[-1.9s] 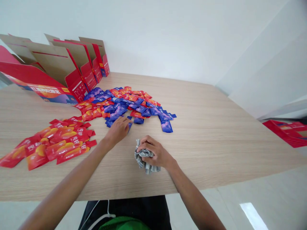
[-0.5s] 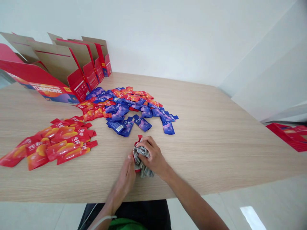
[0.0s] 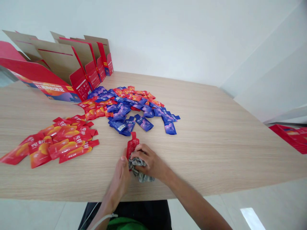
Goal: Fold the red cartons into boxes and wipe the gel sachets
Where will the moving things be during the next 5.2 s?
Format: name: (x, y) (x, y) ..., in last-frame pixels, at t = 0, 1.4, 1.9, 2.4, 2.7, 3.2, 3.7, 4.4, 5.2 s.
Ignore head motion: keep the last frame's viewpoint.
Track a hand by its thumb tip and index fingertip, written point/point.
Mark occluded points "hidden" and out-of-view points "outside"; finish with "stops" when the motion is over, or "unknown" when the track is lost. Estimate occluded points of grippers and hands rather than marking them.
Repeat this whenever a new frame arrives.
grey striped cloth: (140, 169) (140, 172) (150, 153) (142, 166) (152, 153) (141, 169) (148, 157) (147, 162) (140, 169)
red gel sachet: (132, 151) (132, 149) (141, 168) (135, 153) (143, 165) (135, 148) (139, 156) (138, 170) (130, 161)
left hand: (123, 154)/(132, 146) (124, 152)/(126, 142) (136, 165)/(142, 160) (127, 154)/(134, 147) (137, 163)/(146, 159) (127, 152)/(136, 146) (133, 154)/(141, 150) (137, 157)/(138, 147) (127, 146)/(136, 144)
right hand: (133, 164)/(130, 160) (132, 172)/(130, 165) (148, 147)/(144, 144) (135, 162)/(133, 158) (150, 145)/(147, 142) (134, 165)/(133, 161) (143, 152)/(141, 149) (139, 157)/(137, 153) (133, 166)/(132, 161)

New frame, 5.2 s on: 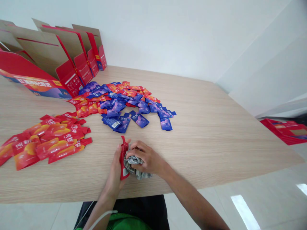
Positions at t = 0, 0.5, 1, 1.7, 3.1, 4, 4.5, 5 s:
grey striped cloth: (135, 166) (143, 160) (141, 156) (140, 159) (152, 145) (153, 145) (154, 144) (147, 152)
red gel sachet: (124, 159) (127, 152) (135, 160) (130, 160) (125, 159) (80, 138) (77, 140) (77, 140)
blue gel sachet: (112, 122) (112, 122) (112, 122) (112, 122) (112, 122) (112, 122) (112, 121) (105, 134)
left hand: (121, 143)/(131, 141) (123, 147)/(124, 138) (129, 153)/(133, 145) (125, 152)/(129, 146) (127, 157)/(123, 143) (82, 134)/(84, 131) (110, 124)/(121, 122) (109, 132)/(97, 131)
right hand: (128, 164)/(126, 159) (138, 160)/(136, 154) (136, 148)/(133, 146) (133, 155)/(130, 152) (152, 135)/(149, 132) (154, 135)/(150, 132) (154, 135)/(150, 132) (145, 144)/(141, 142)

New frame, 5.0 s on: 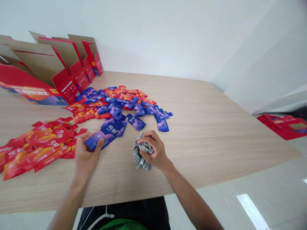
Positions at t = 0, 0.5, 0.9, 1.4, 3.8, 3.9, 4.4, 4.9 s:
grey striped cloth: (142, 154) (137, 158) (133, 162) (133, 169) (134, 162) (135, 159) (145, 151) (148, 148)
blue gel sachet: (100, 139) (127, 156) (126, 156) (125, 148) (126, 167) (125, 161) (112, 152) (101, 134)
left hand: (105, 137)/(94, 136) (123, 156)/(125, 151) (118, 155)/(128, 149) (119, 157)/(125, 148) (121, 162)/(130, 157) (125, 160)/(131, 153) (121, 156)/(123, 146) (110, 133)/(110, 130)
right hand: (140, 147)/(136, 144) (130, 153)/(127, 150) (127, 159)/(124, 156) (126, 166)/(122, 162) (128, 156)/(124, 153) (133, 151)/(128, 148) (145, 140)/(142, 137) (148, 137)/(145, 135)

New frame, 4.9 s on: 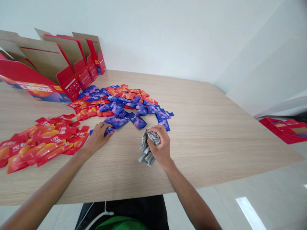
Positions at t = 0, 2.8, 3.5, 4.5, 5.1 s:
grey striped cloth: (149, 147) (141, 153) (143, 153) (134, 161) (133, 170)
blue gel sachet: (117, 122) (128, 166) (121, 155) hidden (114, 147)
left hand: (111, 131)/(112, 128) (127, 172)/(133, 158) (134, 167)/(129, 145) unknown
right hand: (149, 136)/(147, 133) (137, 145)/(135, 143) (140, 145)/(138, 143) (129, 157)/(126, 154) (127, 165)/(123, 161)

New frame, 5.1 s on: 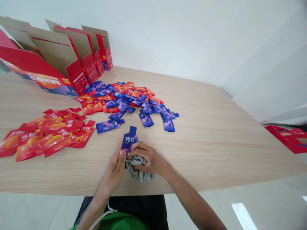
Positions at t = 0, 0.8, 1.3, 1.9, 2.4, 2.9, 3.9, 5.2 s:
grey striped cloth: (138, 167) (154, 147) (154, 148) (154, 147) (156, 146) (156, 146) (137, 160) (140, 157)
blue gel sachet: (109, 126) (109, 126) (95, 127) (93, 128) stops
blue gel sachet: (129, 143) (128, 129) (107, 131) (105, 132) (97, 137) stops
blue gel sachet: (116, 116) (116, 116) (116, 116) (116, 116) (120, 114) (128, 120) hidden (133, 148)
left hand: (128, 148)/(131, 140) (128, 133)/(129, 126) (110, 131)/(110, 125) (104, 135)/(108, 129) (121, 118)/(113, 113) (128, 125)/(125, 120) unknown
right hand: (132, 162)/(129, 158) (155, 136)/(154, 133) (156, 136)/(154, 133) (155, 136)/(153, 134) (158, 134)/(156, 132) (158, 135)/(156, 132) (130, 156)/(128, 151) (134, 153)/(132, 150)

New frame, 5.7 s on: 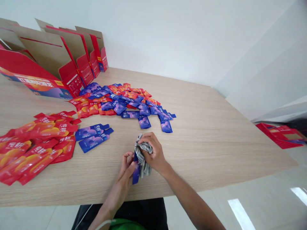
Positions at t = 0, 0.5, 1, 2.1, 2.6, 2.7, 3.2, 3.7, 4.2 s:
grey striped cloth: (143, 154) (148, 152) (135, 172) (143, 158) (140, 158) (146, 153) (156, 147) stops
blue gel sachet: (136, 168) (129, 157) (124, 147) (137, 170) (134, 153) (137, 155) (124, 157) (98, 138) (95, 143)
left hand: (134, 160)/(133, 153) (128, 153)/(131, 152) (123, 148)/(131, 146) (131, 157)/(138, 155) (130, 154)/(134, 147) (137, 158)/(138, 147) (126, 163)/(134, 152) (98, 145)/(108, 139) (101, 110)/(98, 118)
right hand: (141, 146)/(138, 145) (146, 147)/(143, 145) (127, 171)/(125, 166) (138, 150)/(135, 148) (138, 152)/(133, 150) (145, 143)/(142, 141) (158, 133)/(156, 132) stops

